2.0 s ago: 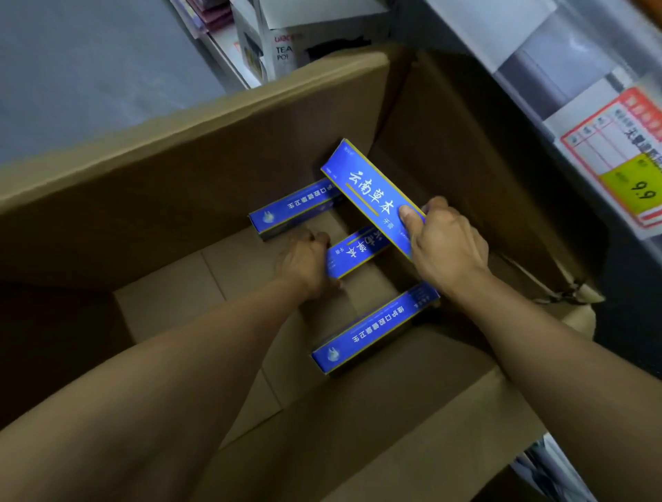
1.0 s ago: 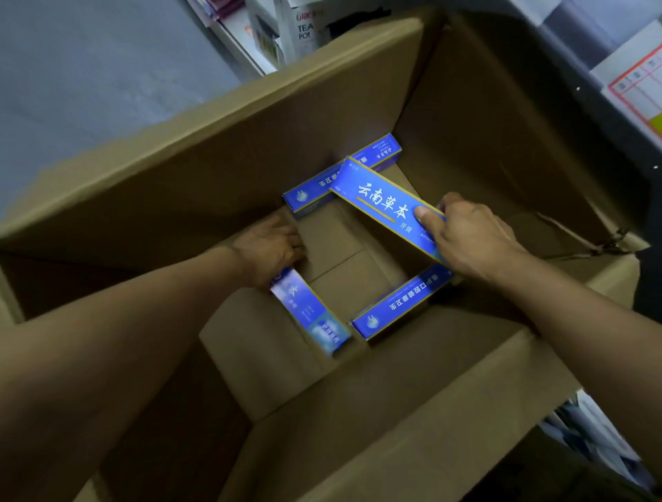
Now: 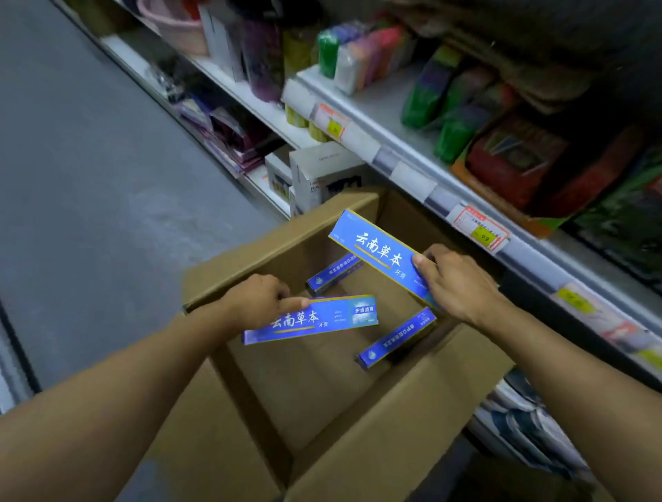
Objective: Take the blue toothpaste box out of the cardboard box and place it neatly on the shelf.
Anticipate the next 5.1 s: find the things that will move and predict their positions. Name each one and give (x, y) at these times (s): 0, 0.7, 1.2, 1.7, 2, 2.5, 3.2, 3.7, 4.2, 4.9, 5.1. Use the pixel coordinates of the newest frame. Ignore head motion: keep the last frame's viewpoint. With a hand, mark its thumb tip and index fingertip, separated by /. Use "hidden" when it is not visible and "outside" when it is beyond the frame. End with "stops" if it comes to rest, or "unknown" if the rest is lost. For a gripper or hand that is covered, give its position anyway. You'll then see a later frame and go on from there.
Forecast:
blue toothpaste box: (385, 255) outside hidden hidden hidden hidden hidden hidden hidden hidden hidden
blue toothpaste box: (310, 319) (574, 124) hidden hidden hidden hidden hidden hidden hidden hidden hidden
left hand: (307, 299)/(281, 313) (533, 104)/(478, 128) unknown
right hand: (413, 251)/(420, 261) outside unknown

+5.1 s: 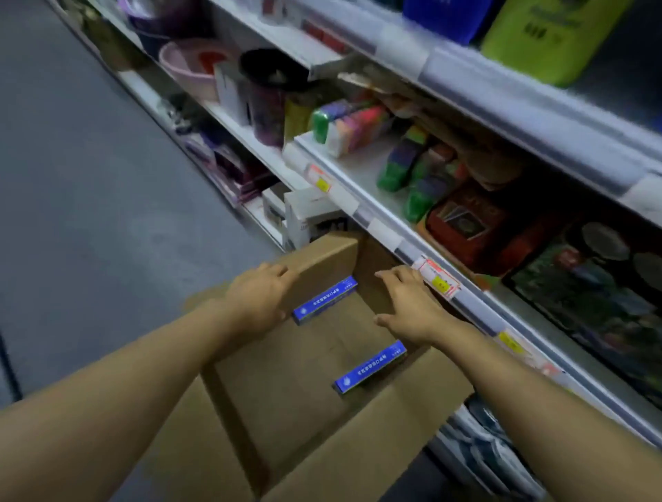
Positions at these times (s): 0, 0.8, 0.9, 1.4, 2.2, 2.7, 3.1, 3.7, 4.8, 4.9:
blue toothpaste box: (325, 299) (330, 297) (331, 299) (327, 324) (369, 305) (373, 305) (362, 310) (377, 317) (368, 323) (368, 324)
blue toothpaste box: (370, 366) (370, 366) (370, 366) (370, 366) (370, 367) (363, 360) (326, 357) (331, 358) (319, 369) (319, 371)
left hand: (287, 308)/(296, 272) (305, 323)/(302, 299) (305, 318)/(304, 305) (316, 354)/(314, 349) (341, 377)/(333, 357) (339, 371)/(334, 358) (295, 362)/(298, 353) (338, 369)/(334, 337) (305, 356)/(321, 335) (305, 353)/(316, 338)
right hand: (368, 316)/(375, 269) (364, 332)/(360, 304) (366, 332)/(362, 304) (352, 330)/(355, 308) (371, 296)/(372, 300) (376, 293)/(375, 298) (364, 298)/(363, 302) (379, 305)/(378, 309) (370, 312)/(371, 314) (369, 311)/(370, 314)

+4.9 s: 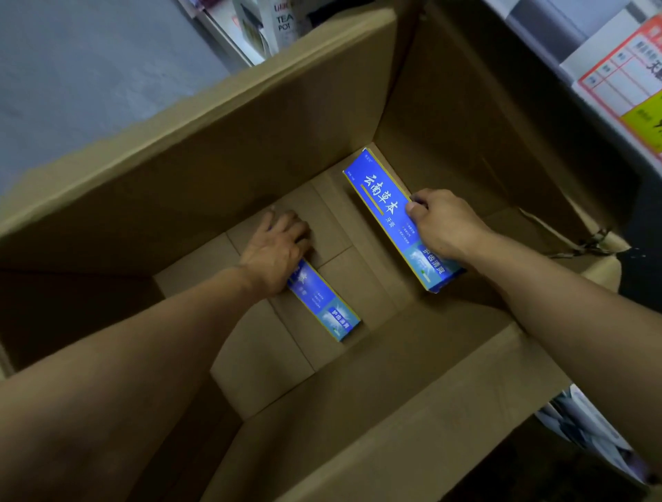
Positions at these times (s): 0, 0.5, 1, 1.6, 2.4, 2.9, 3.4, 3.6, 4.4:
blue toothpaste box: (313, 293) (318, 266) (266, 270) hidden hidden hidden hidden hidden hidden
left hand: (291, 263)/(310, 238) (303, 288)/(296, 246) (255, 245)/(237, 272) unknown
right hand: (407, 197)/(408, 201) (405, 197)/(404, 200) (421, 181)/(398, 199) unknown

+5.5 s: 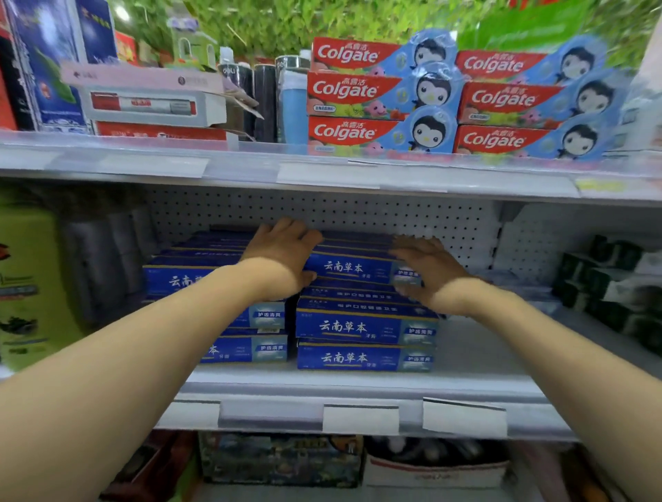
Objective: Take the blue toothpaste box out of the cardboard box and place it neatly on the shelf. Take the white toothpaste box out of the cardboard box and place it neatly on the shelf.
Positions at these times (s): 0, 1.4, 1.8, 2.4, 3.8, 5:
left hand: (321, 269)/(323, 229) outside outside outside outside outside
right hand: (393, 283)/(385, 243) outside outside outside outside outside

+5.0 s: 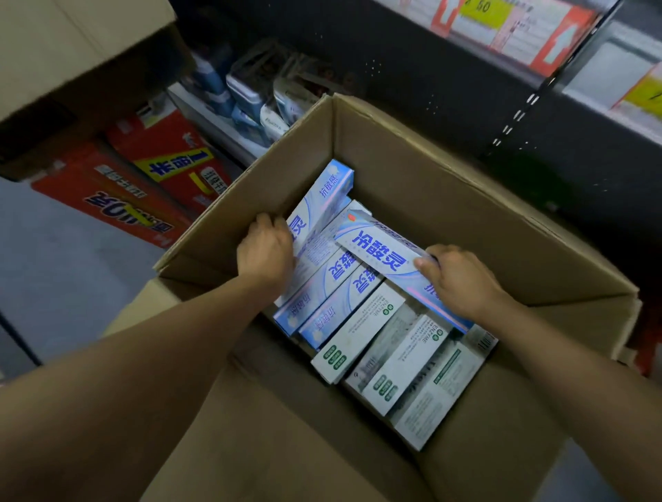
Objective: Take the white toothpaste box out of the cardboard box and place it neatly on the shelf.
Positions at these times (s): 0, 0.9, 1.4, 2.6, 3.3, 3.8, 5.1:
white and light-blue toothpaste box: (403, 267) (422, 281) (556, 184) hidden hidden hidden hidden
white and light-blue toothpaste box: (308, 219) (302, 254) (242, 197) hidden hidden hidden hidden
left hand: (294, 251)/(278, 226) (303, 248)/(290, 242) (203, 156)/(212, 147) unknown
right hand: (415, 254)/(429, 269) (441, 264)/(453, 281) (617, 125)/(622, 209) unknown

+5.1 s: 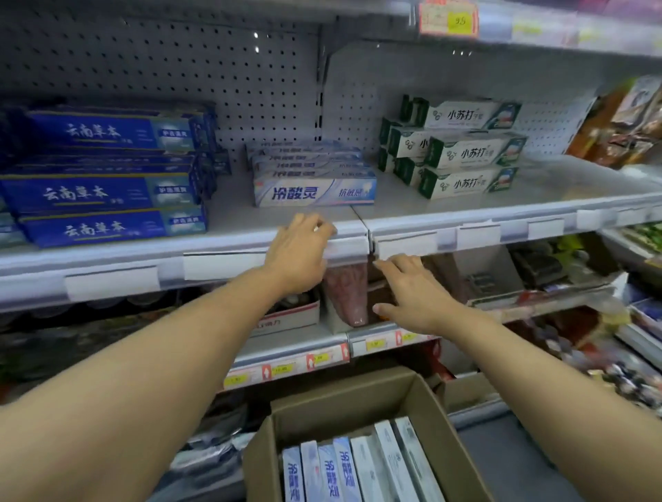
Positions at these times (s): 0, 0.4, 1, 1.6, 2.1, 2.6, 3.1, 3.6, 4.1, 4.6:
white and light-blue toothpaste box: (348, 476) (348, 476) (348, 476) (348, 476) outside (357, 491) (367, 448) (365, 438) (376, 442) (380, 447)
left hand: (325, 258)/(333, 225) (330, 363)/(339, 334) (349, 465)/(339, 437) (320, 486)/(310, 462) (324, 481)/(313, 454) (347, 471)/(332, 453) (353, 424)/(351, 432) (346, 416)/(338, 431) (348, 496)/(315, 496) outside/(326, 494)
right hand: (370, 303)/(373, 256) (375, 379)/(374, 335) (396, 436)/(381, 403) (350, 446)/(341, 426) (349, 451)/(343, 450) (349, 449)/(341, 441) (357, 403)/(349, 403) (372, 445)/(370, 427) (383, 430)/(381, 431) (387, 435)/(389, 440)

